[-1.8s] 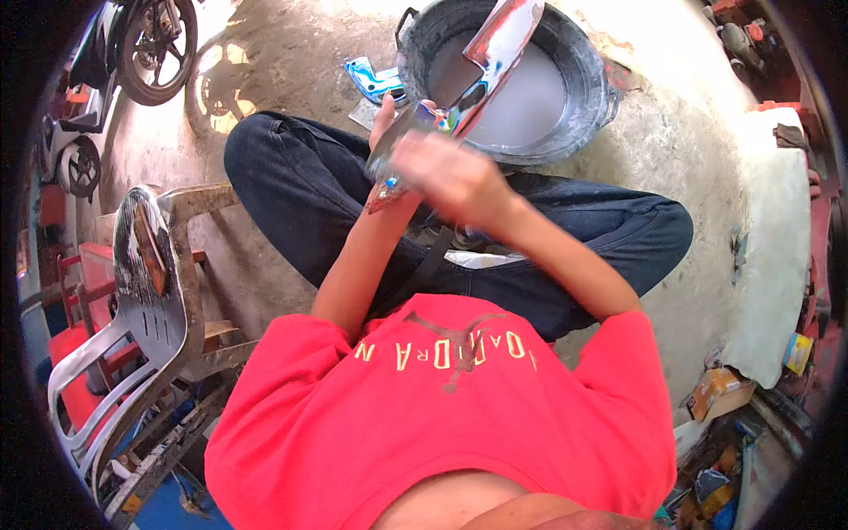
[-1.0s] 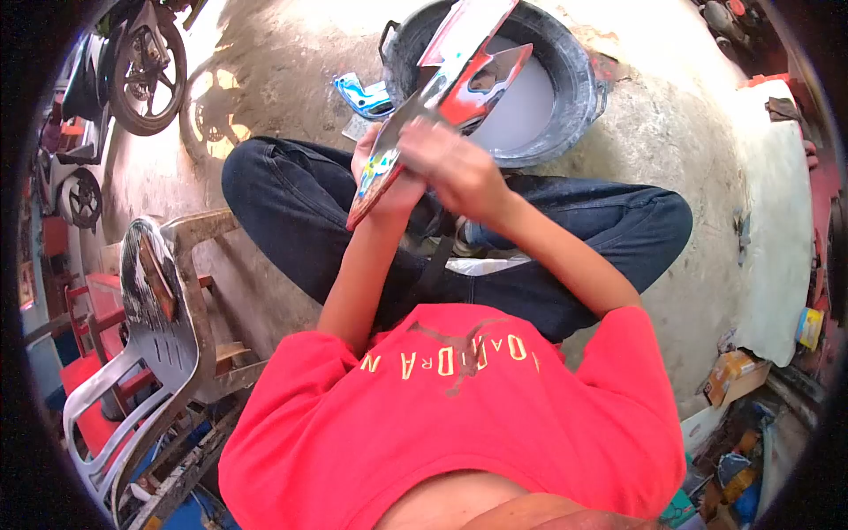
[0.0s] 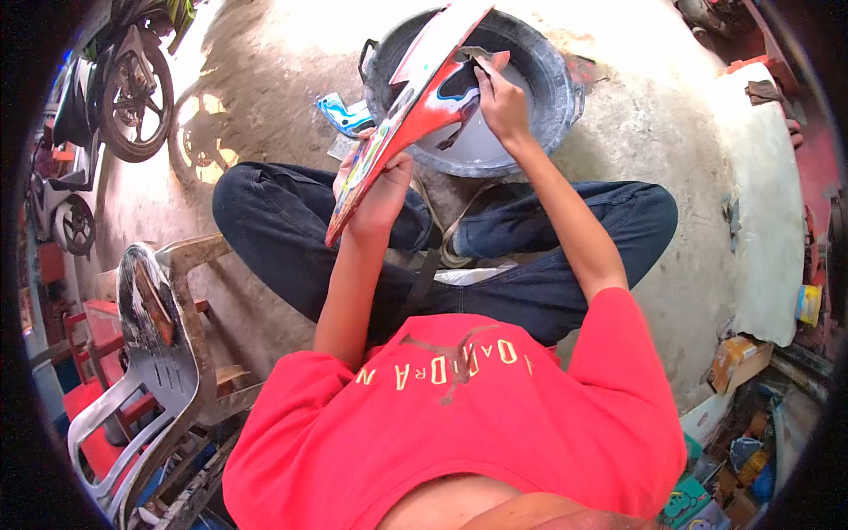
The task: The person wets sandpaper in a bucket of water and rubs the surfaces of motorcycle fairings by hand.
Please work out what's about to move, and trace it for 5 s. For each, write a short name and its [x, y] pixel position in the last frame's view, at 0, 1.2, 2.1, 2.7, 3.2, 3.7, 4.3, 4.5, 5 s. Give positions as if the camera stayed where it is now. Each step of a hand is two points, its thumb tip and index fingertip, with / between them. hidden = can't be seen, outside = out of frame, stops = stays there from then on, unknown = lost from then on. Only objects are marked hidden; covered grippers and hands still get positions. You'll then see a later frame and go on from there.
dark gray piece of sandpaper: [476, 57] [473, 63] [377, 179] [456, 79] [377, 164] [374, 163] [397, 128] [398, 109] [441, 82]
left hand: [351, 148]/[359, 135] [358, 146]/[368, 138] [356, 142]/[383, 128] [361, 143]/[387, 130] [349, 138]/[386, 130] [351, 143]/[383, 134] [354, 149]/[376, 134] [354, 148]/[369, 133] [351, 150]/[362, 130]
right hand: [475, 85]/[468, 64] [472, 88]/[466, 69] [412, 180]/[387, 167] [449, 113]/[441, 86] [407, 193]/[380, 179] [407, 193]/[384, 178] [417, 166]/[395, 152] [423, 145]/[402, 129] [454, 117]/[436, 93]

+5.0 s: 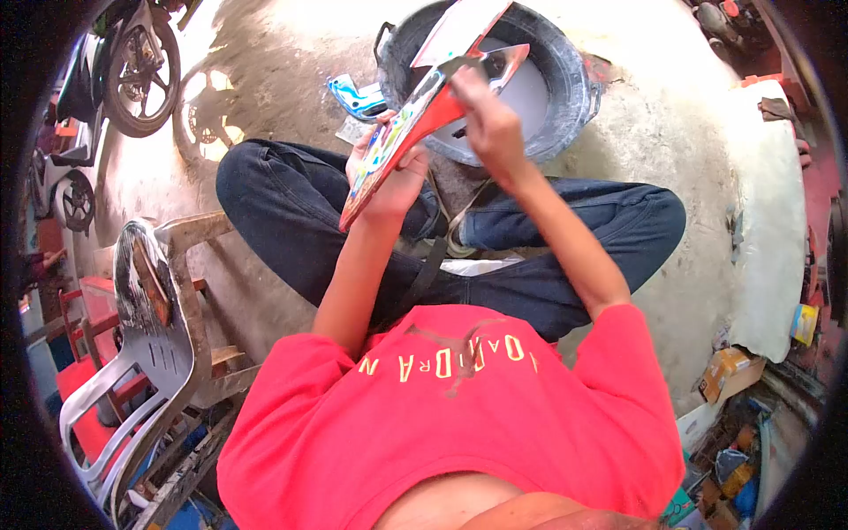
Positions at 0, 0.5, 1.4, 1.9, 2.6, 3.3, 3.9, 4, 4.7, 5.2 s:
red and white motorcycle fairing with colorful decals: [427, 102] [421, 99] [423, 99] [429, 97] [426, 97] [427, 99] [433, 98] [441, 96] [441, 101] [445, 106]
dark gray piece of sandpaper: [462, 69] [413, 114] [419, 102] [470, 63] [402, 136] [434, 84] [480, 59] [487, 62] [428, 94] [431, 99]
left hand: [365, 131]/[379, 111] [366, 124]/[373, 115] [365, 127]/[372, 119] [370, 123]/[374, 115] [373, 123]/[384, 113] [370, 126]/[379, 119] [371, 124]/[381, 117] [373, 123]/[390, 112] [373, 112]/[401, 100] [378, 115]/[408, 106]
right hand: [473, 105]/[457, 79] [440, 146]/[413, 124] [452, 137]/[427, 116] [478, 98]/[467, 71] [429, 162]/[399, 149] [453, 121]/[435, 97] [482, 91]/[472, 65] [490, 91]/[483, 68] [443, 134]/[426, 112] [442, 144]/[425, 118]

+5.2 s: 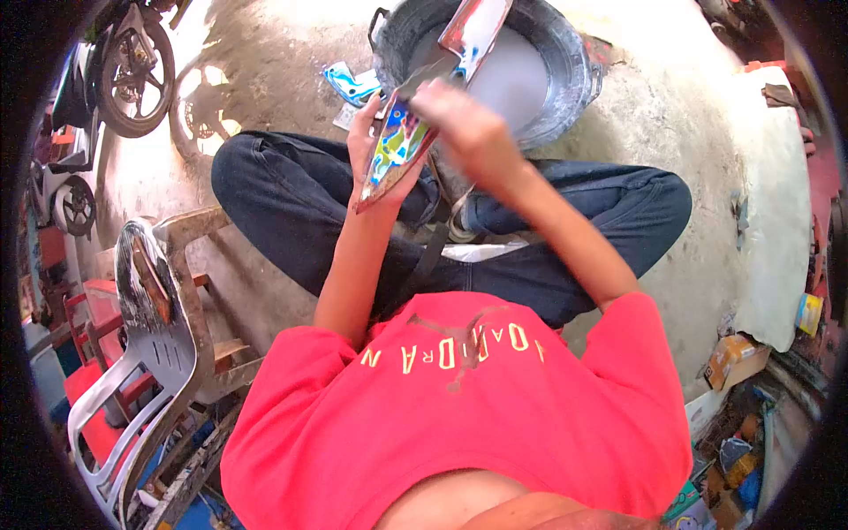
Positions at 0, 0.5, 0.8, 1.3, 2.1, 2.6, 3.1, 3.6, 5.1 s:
dark gray piece of sandpaper: [425, 81] [376, 161] [429, 77] [374, 159] [395, 128] [380, 155] [404, 96] [447, 56] [372, 160]
right hand: [439, 126]/[420, 100] [411, 188]/[382, 172] [452, 111]/[434, 84] [412, 184]/[382, 170] [421, 165]/[397, 143] [416, 173]/[388, 156] [431, 131]/[406, 116] [466, 90]/[452, 65] [410, 186]/[379, 173]

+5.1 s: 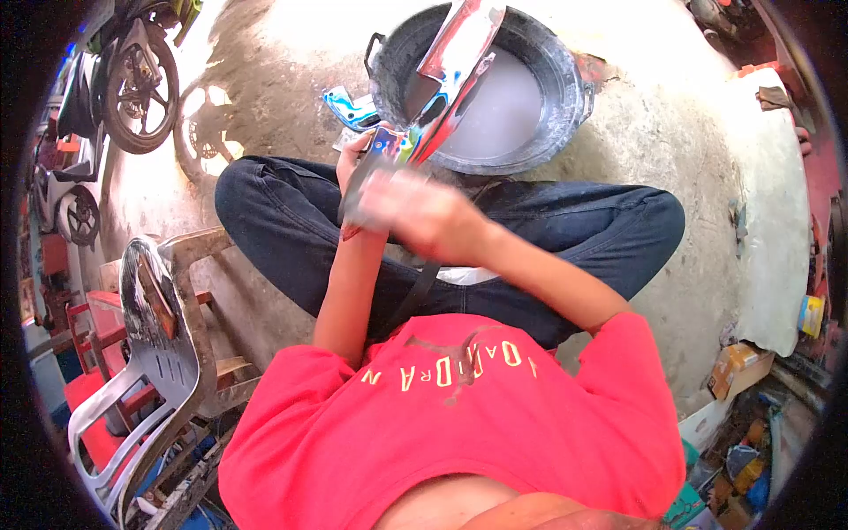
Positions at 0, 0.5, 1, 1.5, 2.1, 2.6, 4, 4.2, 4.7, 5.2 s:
dark gray piece of sandpaper: [366, 189] [362, 217] [386, 147] [463, 72] [364, 191] [366, 201] [427, 85] [369, 174] [384, 151] [434, 75]
right hand: [403, 214]/[372, 202] [394, 230]/[365, 223] [416, 181]/[392, 161] [464, 110]/[453, 86] [401, 218]/[373, 201] [401, 216]/[373, 203] [452, 117]/[430, 95] [403, 199]/[377, 188] [420, 168]/[394, 151] [458, 105]/[441, 81]

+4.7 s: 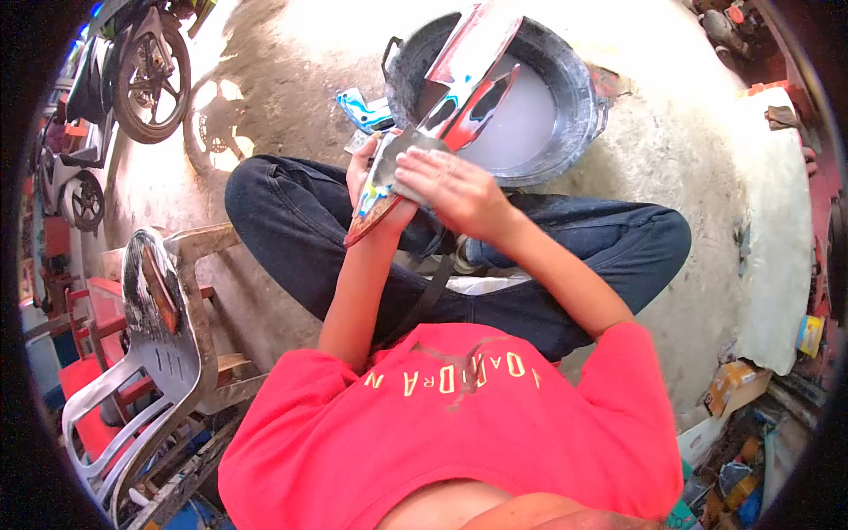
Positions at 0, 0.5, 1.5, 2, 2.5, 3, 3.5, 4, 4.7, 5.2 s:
red and white motorcycle fairing with colorful decals: [439, 121] [440, 122] [446, 115] [473, 103] [485, 92] [472, 101] [468, 101] [457, 100] [454, 100] [449, 98]
dark gray piece of sandpaper: [403, 159] [456, 84] [520, 126] [511, 139] [537, 52] [492, 86] [543, 101] [534, 111] [529, 116] [524, 114]
left hand: [369, 140]/[393, 133] [382, 140]/[403, 134] [381, 136]/[398, 131] [427, 140]/[438, 120] [434, 137]/[469, 118] [410, 147]/[450, 121] [410, 148]/[448, 118] [336, 179]/[410, 115] [480, 85]/[440, 68] [465, 89]/[439, 83]
right hand: [438, 178]/[413, 160] [478, 116]/[462, 91] [518, 118]/[519, 123] [501, 135]/[507, 137] [548, 80]/[542, 61] [506, 119]/[491, 94] [560, 83]/[540, 84] [551, 82]/[531, 82] [550, 84]/[526, 82] [537, 85]/[523, 88]

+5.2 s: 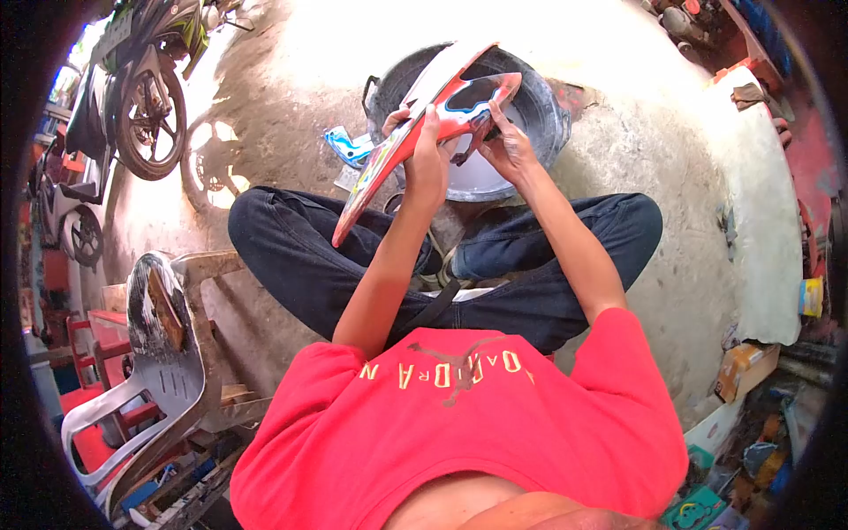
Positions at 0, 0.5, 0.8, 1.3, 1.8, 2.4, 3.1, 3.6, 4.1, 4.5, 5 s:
red and white motorcycle fairing with colorful decals: [420, 123] [414, 118] [409, 144] [425, 147] [405, 140] [409, 140] [407, 139] [409, 147] stops
dark gray piece of sandpaper: [488, 131] [482, 115] [484, 155] [535, 136] [459, 100] [477, 89] [418, 139] [439, 123] [486, 97] stops
left hand: [430, 113]/[409, 110] [428, 109]/[395, 99] [424, 132]/[393, 126] [442, 140]/[416, 131] [378, 128]/[399, 121] [360, 140]/[386, 128] [354, 145]/[377, 132] [369, 146]/[392, 134] [369, 146]/[393, 135] [358, 147]/[386, 133] [355, 149]/[388, 134]
right hand: [495, 104]/[484, 108] [495, 91]/[484, 93] [489, 128]/[480, 130] [541, 126]/[531, 130] [466, 127]/[456, 104] [487, 116]/[482, 96] [437, 166]/[421, 145] [458, 141]/[447, 121] [491, 116]/[489, 100] stops

